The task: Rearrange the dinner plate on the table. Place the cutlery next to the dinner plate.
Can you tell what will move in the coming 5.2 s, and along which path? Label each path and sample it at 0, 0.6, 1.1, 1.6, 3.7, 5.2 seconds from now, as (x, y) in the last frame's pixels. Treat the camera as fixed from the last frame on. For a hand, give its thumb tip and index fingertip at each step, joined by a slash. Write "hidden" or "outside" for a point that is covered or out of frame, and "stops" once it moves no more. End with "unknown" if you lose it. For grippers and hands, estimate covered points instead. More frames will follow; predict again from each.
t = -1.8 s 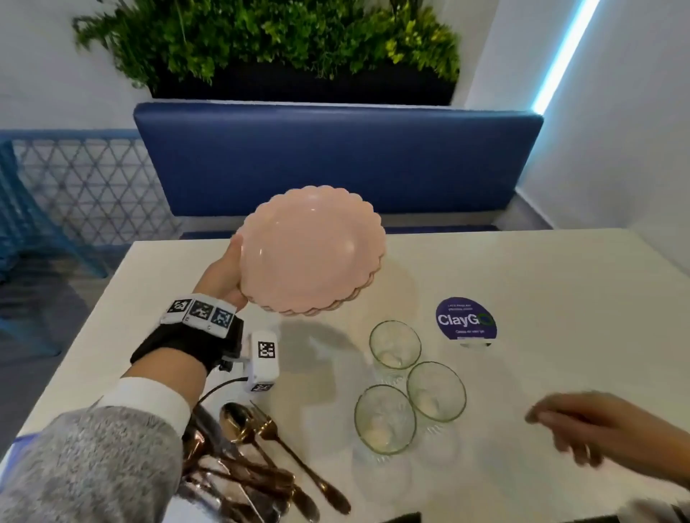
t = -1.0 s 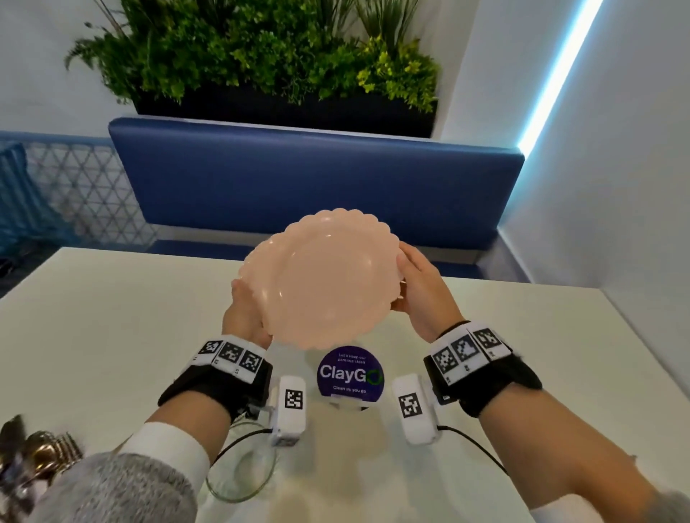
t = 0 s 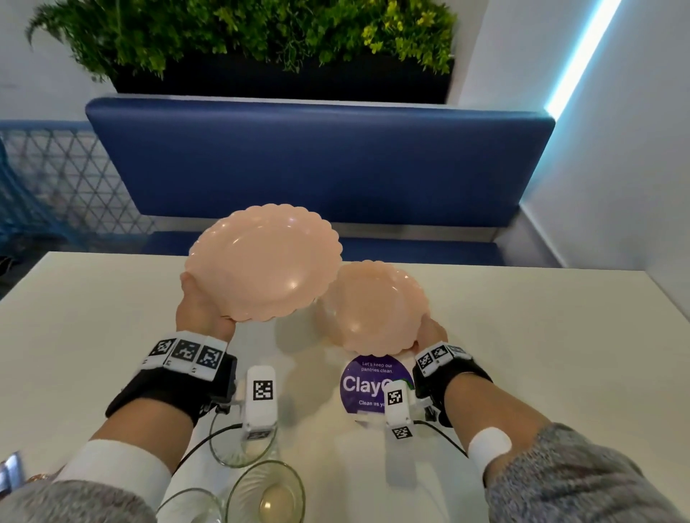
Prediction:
pink scalloped plate: (264, 261) (406, 278) (531, 280) (551, 304) (552, 295) (552, 295)
pink scalloped plate: hidden hidden (439, 282) (434, 292) outside outside
left hand: (186, 273)/(209, 279) (357, 257)/(369, 274) (413, 276)/(409, 280) (417, 296)/(404, 300) unknown
right hand: (423, 318)/(417, 321) (517, 267)/(505, 259) (614, 312)/(604, 297) (620, 336)/(619, 339) unknown

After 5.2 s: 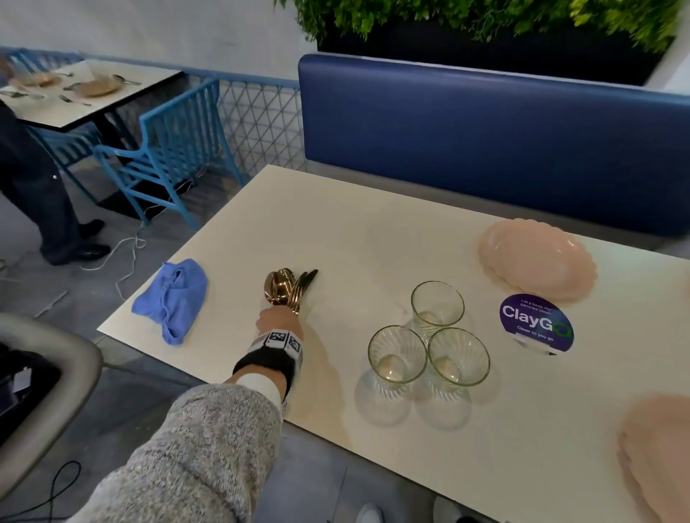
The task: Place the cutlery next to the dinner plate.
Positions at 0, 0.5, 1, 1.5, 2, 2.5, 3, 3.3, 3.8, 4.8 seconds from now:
bunch of cutlery: hidden hidden (353, 255) (563, 301) outside outside outside outside outside outside

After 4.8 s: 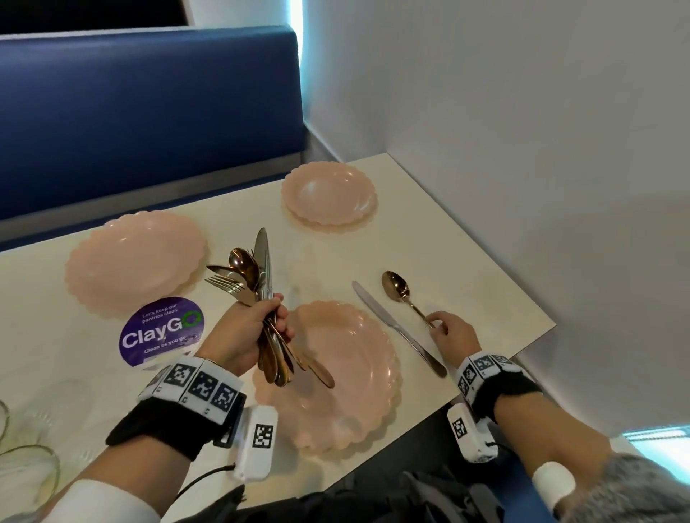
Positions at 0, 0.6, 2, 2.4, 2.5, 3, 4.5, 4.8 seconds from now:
bunch of cutlery: (264, 311) (267, 310) outside outside outside outside outside outside
gold fork: hidden hidden (19, 374) (14, 367) (14, 360) (153, 346) (231, 439) (187, 402)
left hand: (279, 296)/(284, 296) (283, 297)/(288, 298) (10, 336)/(35, 341) (3, 315)/(26, 334) (4, 309)/(41, 325) outside outside outside
right hand: (434, 330)/(428, 323) (426, 332)/(421, 323) (69, 404)/(53, 379) (61, 398)/(33, 357) (72, 380)/(56, 354) (195, 326)/(188, 327) (202, 403)/(222, 381) (188, 412)/(195, 412)

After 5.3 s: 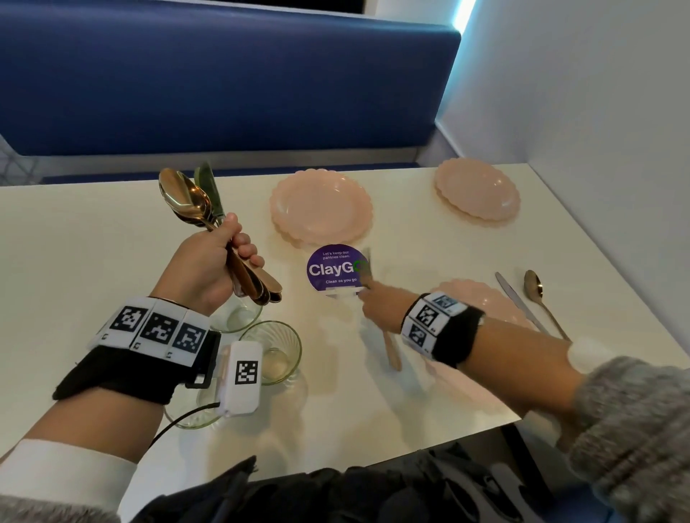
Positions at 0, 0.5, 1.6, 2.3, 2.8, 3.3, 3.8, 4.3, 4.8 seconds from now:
bunch of cutlery: (222, 232) (231, 235) (188, 226) (115, 238) (340, 207) (437, 218) (445, 222) (326, 205) (165, 170)
gold fork: (379, 311) (377, 341) (396, 358) stops
clear drinking glass: (274, 353) (274, 353) (274, 353) (294, 341) (577, 279) (596, 281) (592, 275) (592, 275) hidden
silver table knife: hidden hidden hidden hidden hidden hidden hidden (350, 184) (253, 203)
left hand: (237, 211)/(242, 229) (246, 214)/(253, 231) (207, 199)/(214, 220) (136, 210)/(144, 229) (350, 184)/(358, 201) (448, 209)/(457, 215) (459, 213)/(466, 210) (350, 202)/(365, 206) (186, 171)/(192, 165)
right hand: (373, 307)/(371, 309) (376, 338)/(357, 325) (340, 367)/(354, 315) (271, 378)/(313, 296) (543, 287)/(631, 262) (575, 291)/(639, 267) (582, 251)/(620, 219) (360, 209)/(344, 209) (254, 202)/(261, 200)

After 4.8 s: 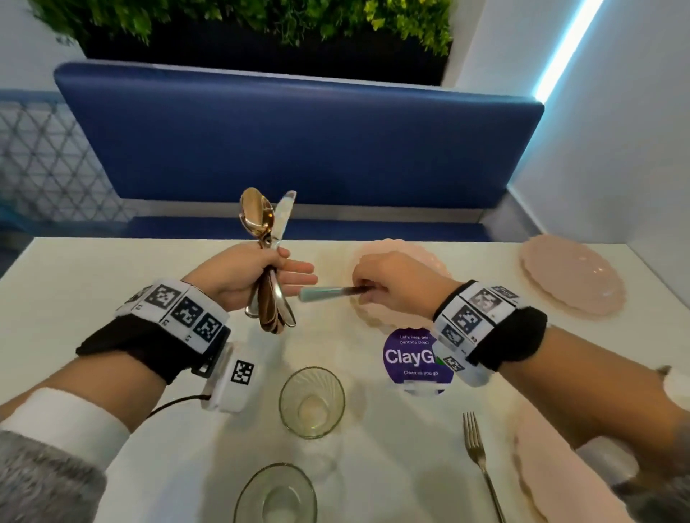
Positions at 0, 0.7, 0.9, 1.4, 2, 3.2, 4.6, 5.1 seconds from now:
bunch of cutlery: (268, 259) (197, 269) (202, 269) (222, 268) (225, 264) (209, 286) (399, 257) (377, 259)
silver table knife: (345, 291) (324, 257) (319, 256) (323, 279) (328, 310) stops
gold spoon: hidden hidden hidden hidden (212, 248) (299, 277) (413, 271) (413, 271)
gold fork: hidden hidden hidden hidden hidden hidden (485, 262) (486, 309)
left hand: (288, 259)/(295, 254) (215, 264)/(225, 259) (218, 262)/(229, 256) (238, 261)/(249, 253) (235, 245)/(248, 252) (222, 272)/(226, 279) (420, 247)/(426, 252) (394, 247)/(406, 250)
right hand: (351, 295)/(355, 291) (322, 255)/(319, 255) (321, 254)/(321, 252) (321, 259)/(319, 260) (249, 274)/(250, 274) (302, 266)/(308, 261) (474, 263)/(463, 245) (485, 300)/(482, 304)

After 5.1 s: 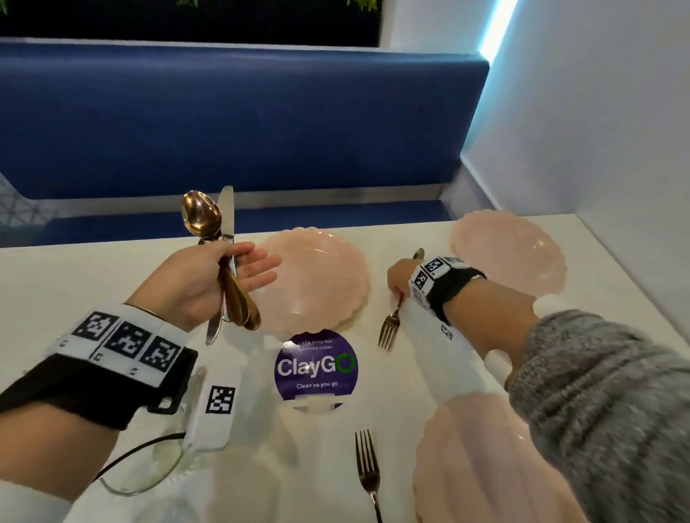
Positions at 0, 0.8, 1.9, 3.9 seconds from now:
bunch of cutlery: (222, 259) (185, 242) (254, 265) (351, 252)
gold fork: (400, 301) (396, 297) (374, 273) (374, 273)
left hand: (245, 241)/(265, 245) (201, 225)/(224, 225) (265, 246)/(287, 249) (356, 235)/(367, 239)
right hand: (403, 290)/(403, 294) (394, 285)/(400, 286) (374, 221)/(368, 218) (443, 249)/(443, 249)

